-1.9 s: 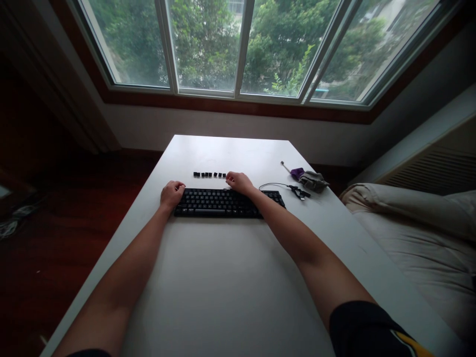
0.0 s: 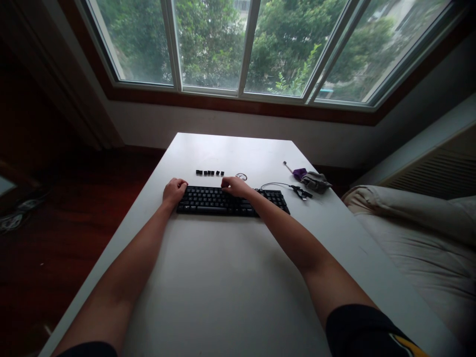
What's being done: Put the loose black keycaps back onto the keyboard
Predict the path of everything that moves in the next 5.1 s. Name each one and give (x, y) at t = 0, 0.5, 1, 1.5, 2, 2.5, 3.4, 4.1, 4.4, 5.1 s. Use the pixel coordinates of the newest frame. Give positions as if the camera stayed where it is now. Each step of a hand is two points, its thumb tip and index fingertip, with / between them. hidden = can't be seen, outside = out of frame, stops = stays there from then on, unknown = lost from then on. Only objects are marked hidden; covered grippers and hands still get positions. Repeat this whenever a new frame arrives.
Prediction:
black keycap: (222, 174) (222, 174) (223, 173) (218, 185) (219, 188) (219, 188) hidden hidden hidden hidden
black keycap: (218, 174) (218, 174) (218, 174) (218, 174) (218, 174) (218, 174) (218, 173) (215, 176) (215, 186) (215, 188)
right hand: (224, 190)/(222, 188) (226, 176)/(226, 172) (224, 176)/(222, 174) (221, 187)/(218, 185) (221, 188)/(219, 188) (221, 189)/(219, 188) (218, 174)/(219, 171) (217, 176)/(217, 175) (218, 187)/(216, 187) (217, 188)/(216, 188)

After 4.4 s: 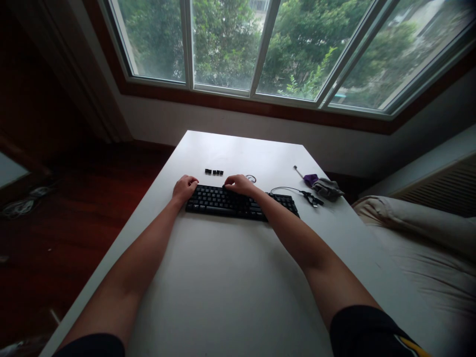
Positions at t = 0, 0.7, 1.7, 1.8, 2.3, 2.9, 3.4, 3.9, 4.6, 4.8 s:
black keycap: (222, 173) (222, 173) (222, 173) (222, 173) (222, 173) (222, 173) (222, 173) (222, 173) (218, 183) (218, 184)
left hand: (196, 182)/(198, 183) (196, 182)/(198, 183) (196, 182)/(198, 183) (196, 182)/(198, 183) (196, 182)/(198, 183) (219, 174)/(222, 169) (219, 176)/(224, 172) (223, 176)/(226, 173) (218, 185)/(220, 185) (219, 186)/(221, 185)
right hand: (227, 187)/(225, 187) (226, 189)/(225, 188) (225, 189)/(225, 188) (224, 188)/(225, 188) (224, 192)/(225, 186) (218, 214)/(221, 194) (218, 214)/(222, 194) unknown

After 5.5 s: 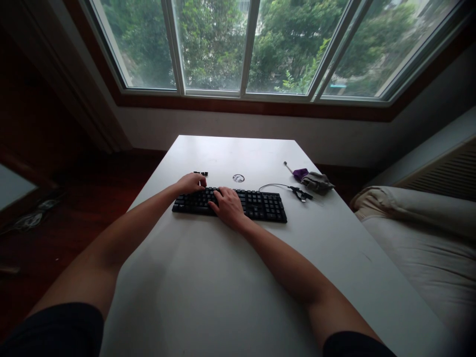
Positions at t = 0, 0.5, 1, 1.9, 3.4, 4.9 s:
black keycap: (206, 174) (206, 174) (206, 174) (204, 172) (201, 186) (200, 185)
left hand: (203, 189)/(205, 187) (204, 190)/(205, 187) (206, 189)/(206, 187) (205, 174)/(206, 173) (200, 186)/(202, 187) (203, 187)/(203, 185)

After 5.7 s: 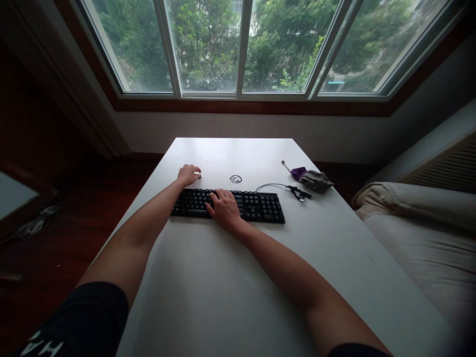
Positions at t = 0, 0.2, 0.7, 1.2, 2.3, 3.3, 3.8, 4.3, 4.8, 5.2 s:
black keycap: (199, 174) (199, 174) (191, 180) (192, 188) (192, 189) hidden hidden hidden hidden hidden
black keycap: (195, 176) (195, 176) (195, 176) (195, 176) (195, 176) (195, 175) (185, 186) stops
left hand: (200, 176)/(201, 173) (201, 177)/(202, 175) (192, 180)/(193, 180) (192, 187)/(194, 189) (195, 189)/(195, 187) (195, 177)/(196, 175) (184, 189)/(187, 188) (185, 190)/(188, 190) (186, 192)/(188, 190) (190, 189)/(190, 188)

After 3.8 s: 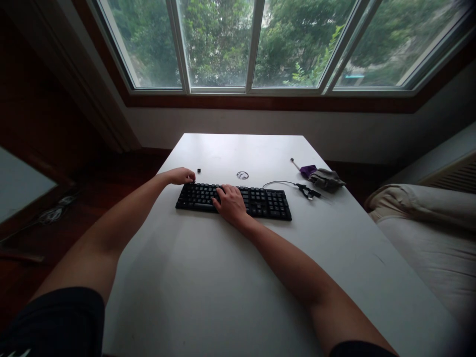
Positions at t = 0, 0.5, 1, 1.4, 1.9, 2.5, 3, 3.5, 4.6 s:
black keycap: (199, 171) (199, 171) (199, 171) (199, 171) (199, 171) (194, 172) (184, 182) stops
left hand: (191, 183)/(195, 182) (193, 184)/(195, 184) (193, 186)/(195, 185) (197, 184)/(197, 183) (198, 177)/(198, 173) (198, 173)/(197, 171) (187, 184)/(188, 183) stops

